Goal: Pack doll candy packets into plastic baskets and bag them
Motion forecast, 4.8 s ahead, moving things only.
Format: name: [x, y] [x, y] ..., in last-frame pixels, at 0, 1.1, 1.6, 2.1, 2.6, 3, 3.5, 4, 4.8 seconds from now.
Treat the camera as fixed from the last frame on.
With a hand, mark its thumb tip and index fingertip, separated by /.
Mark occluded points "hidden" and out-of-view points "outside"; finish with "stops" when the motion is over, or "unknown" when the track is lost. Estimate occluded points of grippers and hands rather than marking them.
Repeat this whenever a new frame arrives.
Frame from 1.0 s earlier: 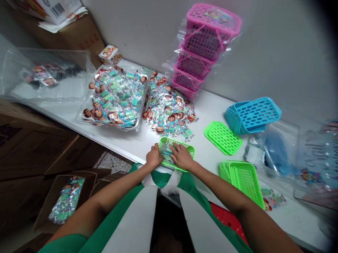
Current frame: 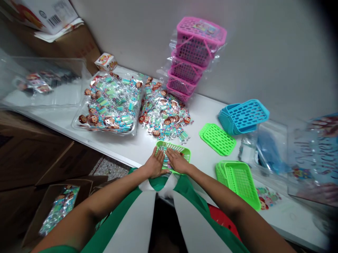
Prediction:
bunch of doll candy packets: hidden hidden [151, 146] [154, 146] [155, 152] [154, 151] [155, 153] [156, 152] [157, 156]
left hand: [169, 169]/[167, 156] [167, 143]/[167, 133] [157, 139]/[155, 138] [155, 138]/[155, 138] [159, 142]/[160, 142] [157, 140]/[157, 140] [156, 137]/[159, 140] [159, 140]/[160, 141] [159, 144]/[161, 142]
right hand: [169, 162]/[166, 152] [171, 141]/[169, 138] [177, 126]/[177, 127] [178, 125]/[178, 126] [171, 131]/[171, 127] [175, 128]/[175, 129] [164, 150]/[160, 148] [188, 133]/[186, 133] [179, 135]/[185, 131]

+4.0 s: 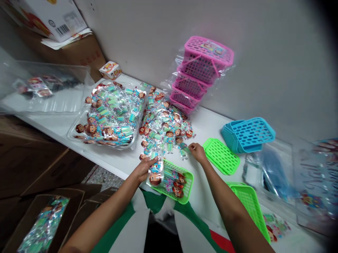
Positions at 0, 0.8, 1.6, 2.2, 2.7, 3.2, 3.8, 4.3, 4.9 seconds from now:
bunch of doll candy packets: [155, 171] [156, 177] [155, 178] [151, 177] [155, 172] [151, 171] [158, 167] [153, 169] [155, 172]
left hand: [160, 158]/[161, 159] [160, 163]/[162, 160] [157, 161]/[161, 159] [154, 162]/[158, 158] [152, 156]/[157, 156] [154, 159]/[156, 156] [156, 156]/[159, 151] [154, 157]/[155, 154] [156, 158]/[158, 153]
right hand: [190, 149]/[188, 149] [181, 150]/[187, 146] [166, 172]/[159, 170] [175, 144]/[175, 144] [163, 171]/[157, 169] [168, 134]/[171, 130] [163, 155]/[164, 159] [165, 146]/[169, 150] [170, 145]/[175, 146]

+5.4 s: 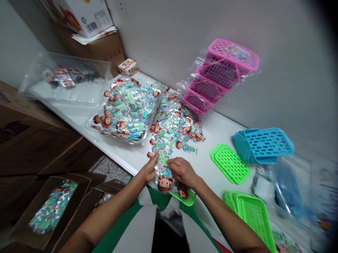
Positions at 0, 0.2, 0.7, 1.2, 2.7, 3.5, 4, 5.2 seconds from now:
left hand: [163, 154]/[168, 155] [165, 158]/[166, 154] [166, 156]/[167, 153] [166, 152]/[171, 157] [173, 160]/[173, 161] [168, 158]/[169, 153] [170, 158]/[170, 152] [167, 161]/[171, 153]
right hand: [171, 170]/[165, 169] [175, 162]/[168, 158] [191, 148]/[187, 147] [176, 169]/[168, 164] [176, 186]/[170, 181] unknown

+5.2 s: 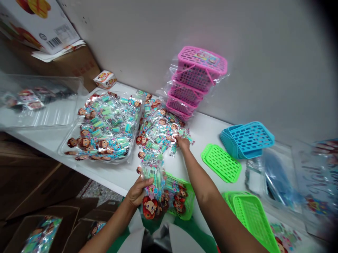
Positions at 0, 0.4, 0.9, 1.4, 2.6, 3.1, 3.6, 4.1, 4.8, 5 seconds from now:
left hand: [154, 180]/[159, 169] [156, 177]/[160, 167] [157, 178]/[160, 170] [155, 179]/[158, 168] [151, 176]/[154, 165] [157, 176]/[160, 167] [153, 177]/[159, 168] [147, 175]/[153, 168] [151, 177]/[156, 170] [147, 174]/[151, 169]
right hand: [177, 137]/[178, 142] [181, 154]/[183, 153] [173, 188]/[171, 180] [177, 161]/[174, 154] [177, 138]/[179, 141] [179, 168]/[181, 160] [173, 181]/[169, 174] unknown

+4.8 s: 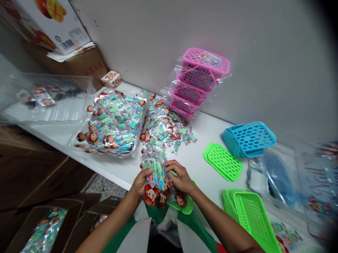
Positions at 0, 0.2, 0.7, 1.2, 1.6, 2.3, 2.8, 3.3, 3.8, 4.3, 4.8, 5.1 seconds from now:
bunch of doll candy packets: [156, 183] [154, 178] [151, 178] [153, 180] [145, 184] [150, 186] [141, 189] [146, 185] [143, 188] [142, 186] [146, 188] [148, 188]
left hand: [155, 169]/[160, 164] [152, 167]/[155, 163] [149, 168]/[154, 161] [151, 168]/[155, 161] [143, 174]/[147, 166] [150, 184]/[155, 168] [139, 180]/[145, 168] [146, 181]/[150, 166] [142, 182]/[148, 170] [141, 180]/[146, 168] [146, 184]/[151, 168] [146, 189]/[153, 173]
right hand: [169, 173]/[165, 173] [170, 156]/[163, 152] [171, 143]/[171, 141] [164, 160]/[163, 169] [153, 142]/[150, 139] [155, 164]/[158, 168] [156, 155]/[155, 152] [161, 168]/[159, 166] [155, 146]/[156, 143] [168, 139]/[167, 138] [163, 169]/[163, 172] [154, 157]/[152, 157]

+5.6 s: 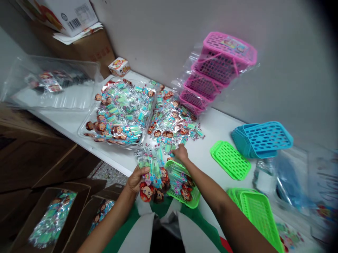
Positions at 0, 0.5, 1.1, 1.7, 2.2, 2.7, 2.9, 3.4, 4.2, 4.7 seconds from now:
bunch of doll candy packets: [153, 177] [160, 179] [161, 194] [176, 212] [179, 196] [197, 187] [184, 183] [177, 185] [178, 182] [185, 188]
left hand: [150, 170]/[154, 161] [158, 171]/[161, 158] [168, 183]/[171, 167] [172, 204]/[181, 184] [185, 183]/[184, 173] [174, 164]/[173, 162] [160, 163]/[158, 160] [173, 187]/[173, 169] [176, 190]/[179, 171] [178, 188]/[180, 170]
right hand: [173, 150]/[177, 148] [169, 159]/[167, 157] [170, 185]/[182, 164] [174, 180]/[165, 167] [177, 193]/[180, 166] [196, 188]/[196, 166] [191, 189]/[192, 166] [175, 196]/[179, 173] [176, 188]/[179, 172] [182, 166]/[179, 156]

